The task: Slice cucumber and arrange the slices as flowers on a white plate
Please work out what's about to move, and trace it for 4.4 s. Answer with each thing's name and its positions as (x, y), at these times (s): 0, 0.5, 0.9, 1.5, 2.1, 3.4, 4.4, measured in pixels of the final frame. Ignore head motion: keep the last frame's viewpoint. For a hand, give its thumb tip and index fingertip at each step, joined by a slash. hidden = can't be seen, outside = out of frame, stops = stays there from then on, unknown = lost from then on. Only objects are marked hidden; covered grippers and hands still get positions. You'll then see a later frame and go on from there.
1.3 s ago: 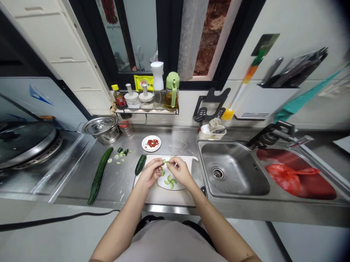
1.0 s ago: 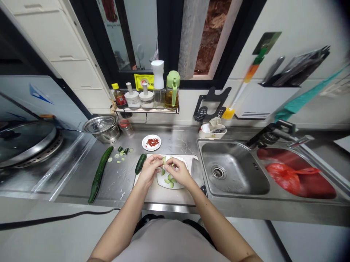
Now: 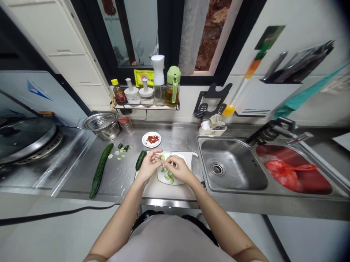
left hand: (165, 161)/(162, 151) (163, 162)/(161, 157) (161, 164)/(160, 162) (160, 165)/(161, 164) (160, 164)/(160, 163) (162, 164)/(160, 164) (152, 174)/(151, 173)
right hand: (165, 162)/(166, 167) (166, 160)/(167, 161) (167, 162)/(165, 163) (166, 163)/(164, 164) (168, 162)/(167, 163) (168, 161)/(169, 162) (191, 173)/(186, 169)

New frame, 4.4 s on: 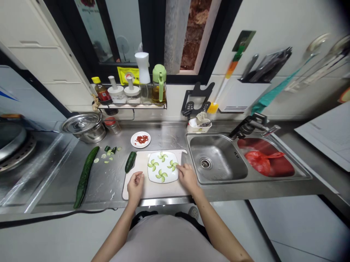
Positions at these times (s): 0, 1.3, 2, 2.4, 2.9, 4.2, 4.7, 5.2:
small red chili piece: hidden hidden hidden hidden (148, 136) (163, 154) stops
left hand: (143, 174)/(142, 173) (143, 176)/(141, 175) (144, 172)/(143, 172) (140, 174)/(139, 175) (140, 174)/(139, 175) (149, 164)/(148, 163) (155, 157)/(155, 156) (161, 156)/(161, 156)
right hand: (181, 170)/(177, 166) (176, 167)/(172, 163) (153, 139)/(152, 139) (148, 138)/(147, 139) (148, 136)/(147, 138) (164, 155)/(163, 157) (166, 154)/(166, 155) (164, 156)/(164, 157)

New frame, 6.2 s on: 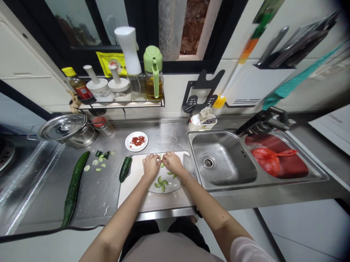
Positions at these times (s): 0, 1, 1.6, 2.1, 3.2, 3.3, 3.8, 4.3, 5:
small red chili piece: hidden hidden hidden (135, 142) (170, 178) (170, 178) (172, 179) (168, 166) (172, 169)
left hand: (160, 160)/(160, 159) (127, 146)/(127, 145) (136, 145)/(137, 144) (134, 144)/(135, 143) (168, 182)/(171, 177) (168, 182)/(171, 177) (171, 183)/(175, 176) (167, 169)/(168, 166) (170, 169)/(171, 168)
right hand: (164, 159)/(163, 160) (182, 165)/(181, 166) (180, 166)/(179, 168) (180, 167)/(179, 169) (173, 183)/(172, 185) (173, 183)/(172, 184) (175, 180)/(175, 183) (176, 170)/(176, 172) (175, 170)/(175, 172)

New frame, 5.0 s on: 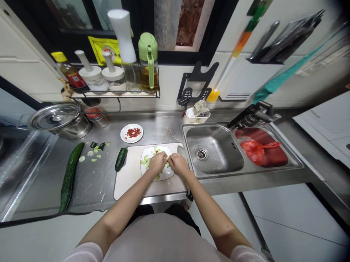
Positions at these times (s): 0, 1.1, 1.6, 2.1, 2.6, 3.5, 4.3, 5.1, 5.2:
left hand: (165, 159)/(166, 158) (164, 158)/(165, 156) (164, 163)/(164, 160) (163, 163)/(164, 160) (155, 163)/(154, 161) (135, 135)/(136, 134) (138, 132)/(139, 133) (132, 128)/(132, 129) (131, 130)/(131, 130)
right hand: (169, 159)/(170, 161) (170, 158)/(170, 159) (169, 159)/(169, 160) (169, 159)/(169, 160) (180, 155)/(180, 156) (171, 158)/(172, 159) stops

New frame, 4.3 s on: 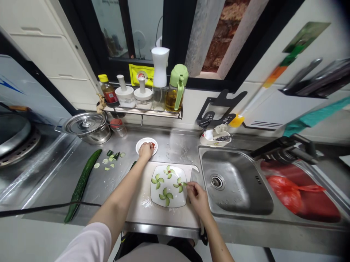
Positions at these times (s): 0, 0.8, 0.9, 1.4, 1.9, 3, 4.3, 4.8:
small red chili piece: (151, 146) (147, 145) (146, 148) (168, 185) (166, 191) (165, 195) stops
left hand: (152, 147)/(153, 148) (148, 143)/(148, 144) (147, 145)/(146, 145) (167, 186)/(166, 185) (165, 189)/(164, 185) (162, 194)/(163, 193) (157, 188)/(158, 187) (147, 170)/(147, 168)
right hand: (188, 186)/(187, 187) (187, 188)/(186, 188) (186, 187)/(185, 189) (169, 187)/(168, 188) (169, 190)/(169, 192) (167, 194)/(167, 196) (174, 191)/(173, 193) (180, 191)/(178, 192)

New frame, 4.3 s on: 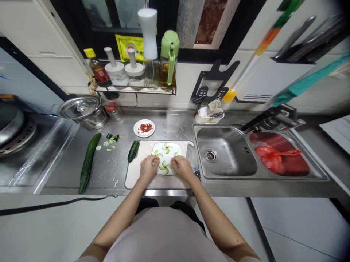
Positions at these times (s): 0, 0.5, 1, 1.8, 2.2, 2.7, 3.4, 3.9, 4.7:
small red chili piece: hidden hidden hidden (142, 130) (161, 158) (164, 171) (162, 170) (159, 154) (157, 154)
left hand: (158, 161)/(158, 160) (147, 146)/(147, 146) (141, 130)/(141, 130) (143, 132)/(143, 133) (160, 158)/(160, 158) (162, 172)/(163, 173) (159, 171)/(160, 171) (150, 155)/(151, 154) (155, 155)/(155, 153)
right hand: (173, 162)/(172, 164) (178, 160)/(177, 162) (179, 158)/(177, 159) (180, 159)/(179, 161) (175, 160)/(173, 162) (167, 173)/(166, 175) (164, 170)/(165, 172) (160, 155)/(159, 157) (159, 155)/(159, 156)

